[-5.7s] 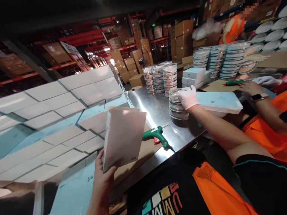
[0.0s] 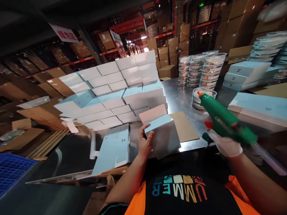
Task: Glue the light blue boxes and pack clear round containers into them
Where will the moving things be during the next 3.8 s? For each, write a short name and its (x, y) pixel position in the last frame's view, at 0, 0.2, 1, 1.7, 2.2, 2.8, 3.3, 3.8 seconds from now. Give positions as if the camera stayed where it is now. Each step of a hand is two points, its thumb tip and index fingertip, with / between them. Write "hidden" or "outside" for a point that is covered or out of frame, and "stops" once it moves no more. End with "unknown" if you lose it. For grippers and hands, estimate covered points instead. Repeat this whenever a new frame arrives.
light blue box: (161, 134) (167, 136) (170, 134) (170, 131) (170, 131) (172, 132) (173, 135) (169, 125)
green hot glue gun: hidden (191, 135) (189, 126) (187, 119) (187, 119) (187, 119) (187, 119) hidden
left hand: (152, 131)/(149, 126) (163, 132)/(158, 126) (165, 131)/(160, 125) (162, 131)/(159, 123) (163, 133)/(156, 127) (169, 144)/(173, 132) (170, 145)/(178, 137) (160, 140)/(159, 132)

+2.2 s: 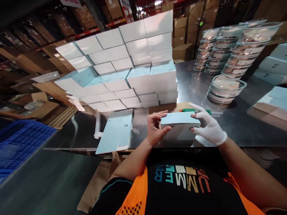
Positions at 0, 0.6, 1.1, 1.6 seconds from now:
light blue box: (179, 127) (182, 129) (183, 132) (179, 119)
left hand: (171, 128)/(164, 119) (176, 141)/(184, 129) (177, 143)/(189, 136) (165, 134)/(165, 124)
right hand: (188, 128)/(190, 118) (186, 137)/(189, 108) (189, 138)/(187, 135) (197, 112)/(202, 99)

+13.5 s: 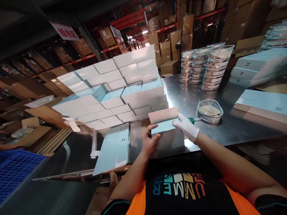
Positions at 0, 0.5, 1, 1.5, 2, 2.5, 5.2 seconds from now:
light blue box: (167, 134) (165, 136) (167, 136) (175, 128) (113, 83) (110, 90) (110, 90)
light blue box: (113, 148) (113, 148) (113, 148) (113, 148) (113, 148) (113, 148) (160, 140)
left hand: (159, 133)/(156, 126) (161, 139)/(161, 132) (162, 142)/(166, 134) (160, 142)/(151, 126) (101, 93)/(112, 95) (117, 140)/(107, 140) (148, 131)/(144, 126)
right hand: (173, 119)/(171, 115) (174, 134)/(171, 131) (175, 138)/(169, 129) (176, 131)/(177, 121) (170, 147)/(165, 136) (171, 145)/(166, 139) unknown

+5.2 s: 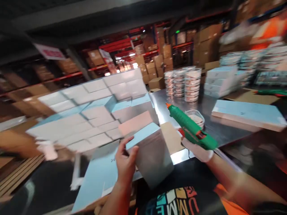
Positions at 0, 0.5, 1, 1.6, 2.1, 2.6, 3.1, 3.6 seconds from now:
light blue box: (149, 150) (151, 148) (154, 149) (154, 151) (158, 144) (134, 122) (167, 157) (150, 146)
green hot glue gun: hidden (172, 131) (175, 136) (174, 135) (172, 133) stops
clear round containers: (195, 118) (195, 118) (195, 118) (195, 118) (195, 118) (196, 118) (182, 142) (151, 143)
left hand: (137, 144)/(134, 139) (151, 142)/(144, 135) (138, 138)/(137, 133) (149, 149)/(148, 142) (158, 158)/(158, 139) (132, 145)/(121, 135) (154, 161)/(144, 146) (151, 162)/(142, 152)

